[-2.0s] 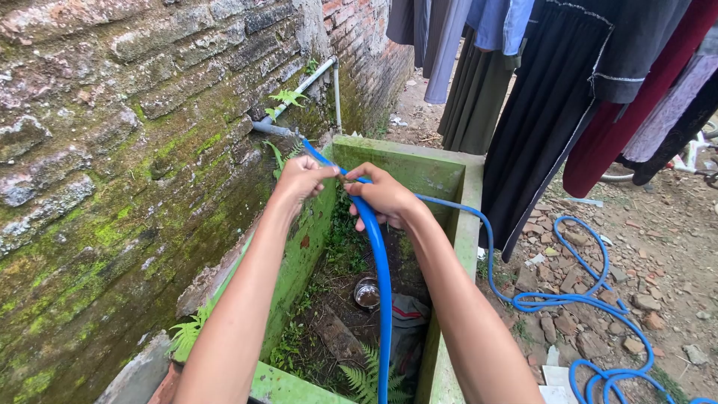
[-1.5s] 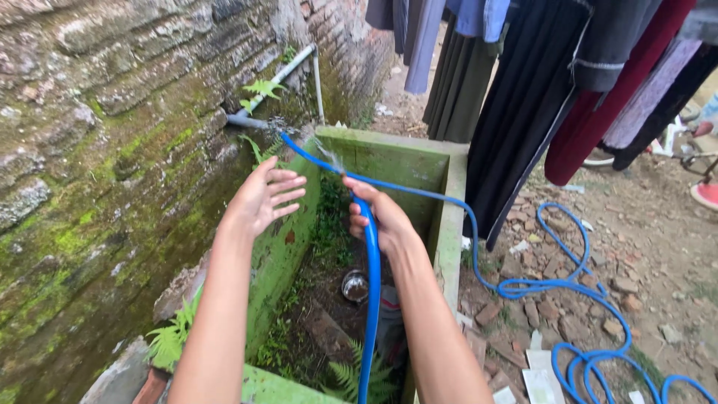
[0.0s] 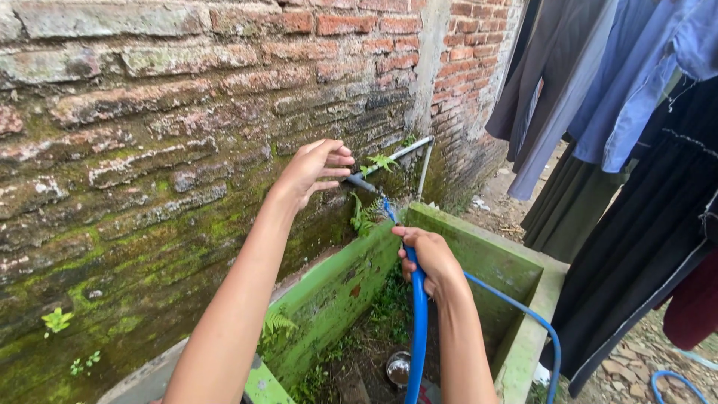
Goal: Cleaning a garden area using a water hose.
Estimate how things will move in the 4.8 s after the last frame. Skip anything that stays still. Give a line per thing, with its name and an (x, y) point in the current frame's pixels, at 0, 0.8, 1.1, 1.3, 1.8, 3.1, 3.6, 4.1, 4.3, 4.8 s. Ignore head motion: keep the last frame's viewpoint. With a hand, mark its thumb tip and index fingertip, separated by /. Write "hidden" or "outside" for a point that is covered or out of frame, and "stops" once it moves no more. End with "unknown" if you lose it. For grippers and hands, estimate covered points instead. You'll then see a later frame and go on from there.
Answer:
blue water hose: (421, 314) (405, 290) (421, 296) (432, 301) (424, 306) (440, 275) (439, 271) (442, 273) (444, 272) (422, 277)
left hand: (339, 142)/(347, 157) (385, 211)/(388, 218) (370, 206)/(365, 218) (362, 205)/(362, 215) (372, 205)/(373, 215) (372, 148)/(373, 158) (374, 144)/(377, 154) (371, 143)/(373, 152) (376, 141)/(378, 150) (403, 189)/(401, 197)
right hand: (408, 241)/(394, 230) (392, 229)/(392, 215) (395, 229)/(394, 217) (401, 236)/(400, 222) (396, 240)/(397, 225) (416, 204)/(414, 211) (415, 207)/(414, 209) (419, 212)/(417, 213) (422, 202)/(420, 206) (402, 207)/(400, 216)

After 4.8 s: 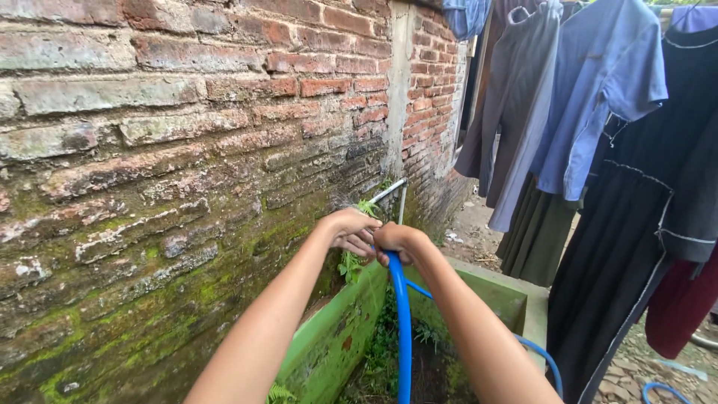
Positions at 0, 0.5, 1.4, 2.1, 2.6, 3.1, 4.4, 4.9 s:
blue water hose: (403, 309) (391, 296) (402, 294) (420, 315) (412, 349) (407, 360) (430, 321) (425, 330)
left hand: (375, 221)/(374, 228) (375, 193)/(392, 229) (382, 230)/(386, 226) (367, 199)/(369, 209) (363, 224)/(365, 231) (316, 211)/(350, 250) (312, 156)/(334, 199) (325, 167)/(339, 206)
right hand: (376, 239)/(375, 248) (370, 207)/(369, 217) (374, 214)/(377, 201) (387, 228)/(389, 234) (378, 253)/(380, 264) (370, 251)/(373, 261) (407, 251)/(421, 240) (407, 235)/(415, 236)

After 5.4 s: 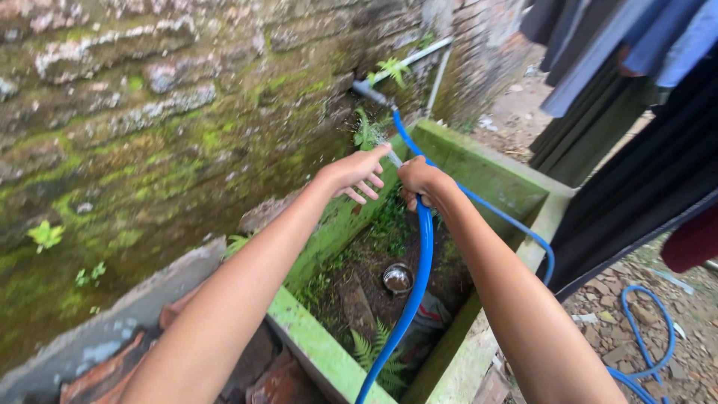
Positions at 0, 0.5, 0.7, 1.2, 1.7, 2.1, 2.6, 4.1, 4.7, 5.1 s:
blue water hose: (424, 264) (368, 326) (352, 333) (278, 321) (202, 390) outside outside hidden hidden hidden
left hand: (388, 147)/(377, 169) (312, 226)/(313, 233) (285, 234)/(282, 237) (183, 225)/(186, 228) (59, 318)/(64, 324) outside unknown
right hand: (398, 168)/(404, 176) (312, 244)/(322, 223) (285, 254)/(296, 239) (228, 307)/(189, 266) (80, 384)/(53, 371) outside unknown

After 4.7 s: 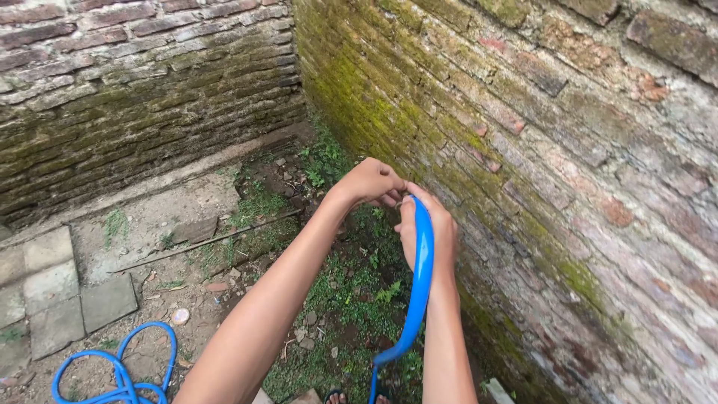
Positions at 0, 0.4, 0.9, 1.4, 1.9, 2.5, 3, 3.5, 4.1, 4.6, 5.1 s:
blue water hose: (422, 275) (425, 249) (397, 209) (320, 150) (313, 132) (317, 107) (209, 73) (217, 78) (256, 84) (270, 86) (274, 82)
left hand: (404, 181)/(403, 188) (403, 166)/(399, 174) (381, 125)/(378, 132) (311, 70)/(313, 81) (308, 56)/(314, 71) (307, 28)/(318, 54) outside/(241, 13) outside/(245, 20) outside/(265, 12) outside outside/(274, 14)
right hand: (408, 198)/(411, 182) (409, 178)/(407, 165) (381, 130)/(384, 120) (289, 68)/(300, 59) (291, 58)/(301, 53) (298, 39)/(301, 37) outside outside (247, 14)/(253, 16) (259, 23)/(265, 22) (263, 22)/(267, 15)

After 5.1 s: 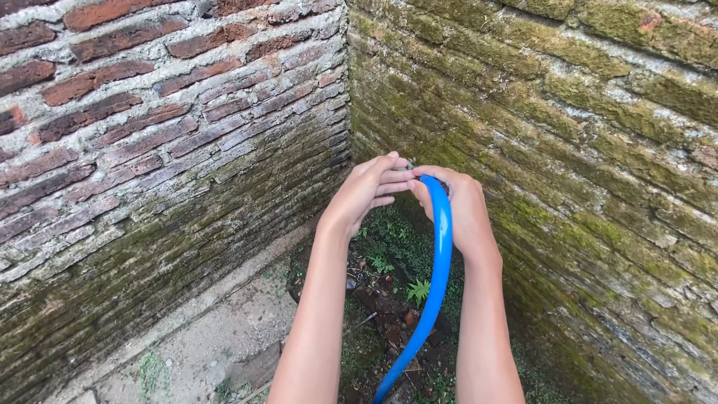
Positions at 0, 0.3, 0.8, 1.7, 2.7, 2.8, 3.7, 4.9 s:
blue water hose: (441, 264) (437, 263) (434, 266) (430, 272) (435, 268) (435, 271) (461, 275) (377, 287)
left hand: (393, 153)/(407, 163) (394, 163)/(409, 171) (394, 171)/(409, 177) (370, 166)/(398, 175) (362, 169)/(390, 178) (360, 167)/(389, 175) (368, 171)/(396, 180) (408, 229)/(396, 221)
right hand: (415, 188)/(415, 175) (412, 191)/(416, 179) (411, 194)/(414, 188) (410, 196)/(414, 185) (421, 199)/(428, 189) (419, 199)/(426, 189) (432, 193)/(433, 184) (393, 213)/(404, 212)

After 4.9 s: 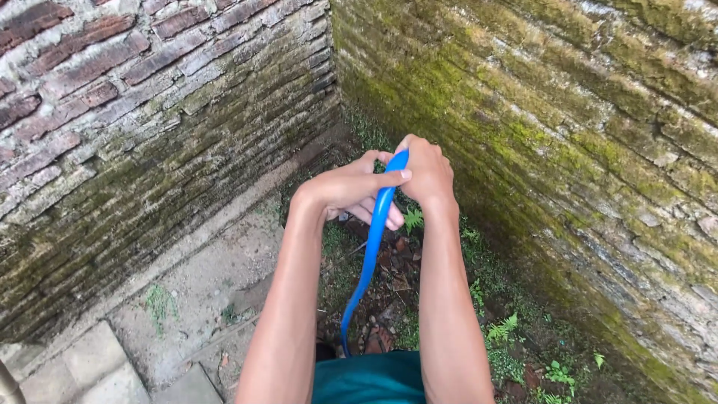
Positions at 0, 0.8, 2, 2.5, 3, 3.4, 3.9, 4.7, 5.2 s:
blue water hose: (374, 241) (310, 233) (342, 289) (356, 304) (351, 299) (347, 298) (347, 288) (349, 295) (351, 288)
left hand: (407, 178)/(394, 169) (339, 172)/(355, 162) (377, 226)/(391, 214) (390, 245)/(399, 237) (385, 235)/(394, 224) (382, 237)/(391, 226) (379, 236)/(388, 223) (386, 242)/(397, 226) (388, 236)/(399, 219)
right hand: (391, 159)/(404, 158) (359, 156)/(353, 145) (393, 210)/(386, 195) (406, 223)/(393, 212) (402, 231)/(391, 208) (400, 229)/(389, 209) (397, 227)/(389, 206) (405, 235)/(394, 212) (402, 233)/(395, 207)

